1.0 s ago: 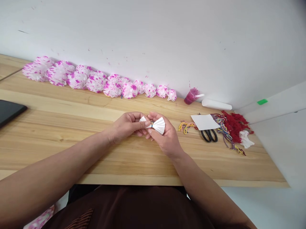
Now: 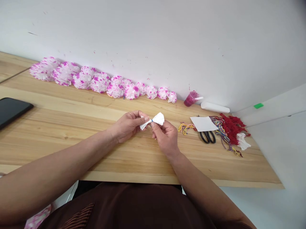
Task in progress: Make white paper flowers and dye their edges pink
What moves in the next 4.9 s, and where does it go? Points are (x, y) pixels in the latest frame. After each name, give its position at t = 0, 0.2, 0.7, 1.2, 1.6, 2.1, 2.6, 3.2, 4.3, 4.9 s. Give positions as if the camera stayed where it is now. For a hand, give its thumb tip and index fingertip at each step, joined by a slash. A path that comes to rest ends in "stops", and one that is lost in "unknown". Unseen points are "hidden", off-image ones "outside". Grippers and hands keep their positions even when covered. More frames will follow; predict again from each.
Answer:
pleated white paper flower tied with yarn: (152, 121) (153, 120) (154, 127) (154, 132) (154, 130) (154, 127) (155, 132) (153, 123) (158, 127) (157, 127)
left hand: (153, 118)/(146, 121) (156, 127)/(152, 121) (152, 125)/(153, 124) (152, 126)/(151, 130) (153, 126)/(153, 129) (151, 123)/(149, 126) (150, 125)/(151, 126) (153, 120)/(149, 124) (155, 125)/(149, 129) (154, 125)/(149, 128)
right hand: (151, 123)/(153, 128) (151, 123)/(152, 128) (151, 128)/(154, 131) (154, 134)/(152, 130) (152, 131)/(155, 132) (150, 131)/(152, 133) (147, 132)/(151, 120) (152, 125)/(153, 122) (157, 121)/(157, 122) (157, 121)/(158, 123)

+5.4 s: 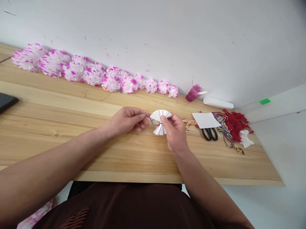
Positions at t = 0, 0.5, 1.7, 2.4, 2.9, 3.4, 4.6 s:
pleated white paper flower tied with yarn: (160, 122) (156, 123) (154, 123) (154, 118) (154, 118) (153, 121) (151, 123)
left hand: (152, 116)/(151, 119) (153, 124)/(152, 118) (153, 120)/(150, 126) (149, 127)/(155, 127) (149, 128)/(155, 129) (149, 127)/(155, 127) (151, 124)/(150, 127)
right hand: (160, 115)/(161, 117) (156, 117)/(157, 118) (159, 119)/(164, 114) (154, 123)/(153, 123) stops

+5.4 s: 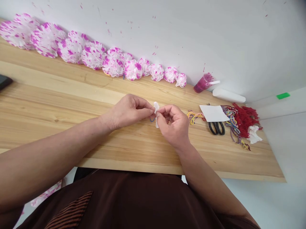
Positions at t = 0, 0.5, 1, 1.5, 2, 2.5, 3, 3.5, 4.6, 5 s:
left hand: (155, 112)/(155, 117) (155, 113)/(155, 117) (155, 113)/(153, 117) (156, 111)/(154, 116) (157, 109)/(153, 115) (156, 110)/(152, 114) (160, 108)/(153, 116) (157, 112)/(151, 116) (157, 113)/(151, 116) (156, 114)/(154, 116)

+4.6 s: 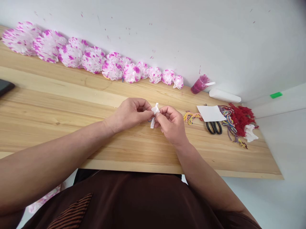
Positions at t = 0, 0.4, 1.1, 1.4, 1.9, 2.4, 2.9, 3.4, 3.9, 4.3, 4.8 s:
pleated white paper flower tied with yarn: (154, 114) (154, 113) (156, 111) (156, 110) (156, 112) (158, 109) (155, 111) stops
left hand: (155, 114)/(150, 117) (154, 115)/(152, 117) (155, 115)/(152, 116) (157, 112)/(151, 111) (157, 112)/(150, 112) (156, 113)/(151, 114) (157, 108)/(151, 109) (157, 111)/(152, 110) (156, 113)/(152, 113) (156, 108)/(151, 109) (158, 109)/(151, 109)

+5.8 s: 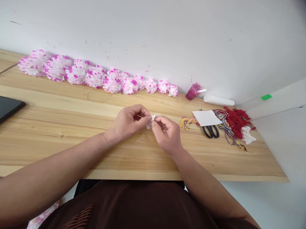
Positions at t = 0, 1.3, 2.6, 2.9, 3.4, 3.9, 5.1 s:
left hand: (153, 118)/(150, 120) (152, 114)/(148, 115) (153, 118)/(148, 123) (156, 124)/(152, 125) (153, 121)/(149, 126) (154, 122)/(151, 126) (152, 124)/(149, 126)
right hand: (152, 123)/(152, 129) (153, 120)/(152, 127) (157, 116)/(158, 123) (154, 119)/(156, 124) (153, 122)/(155, 125) stops

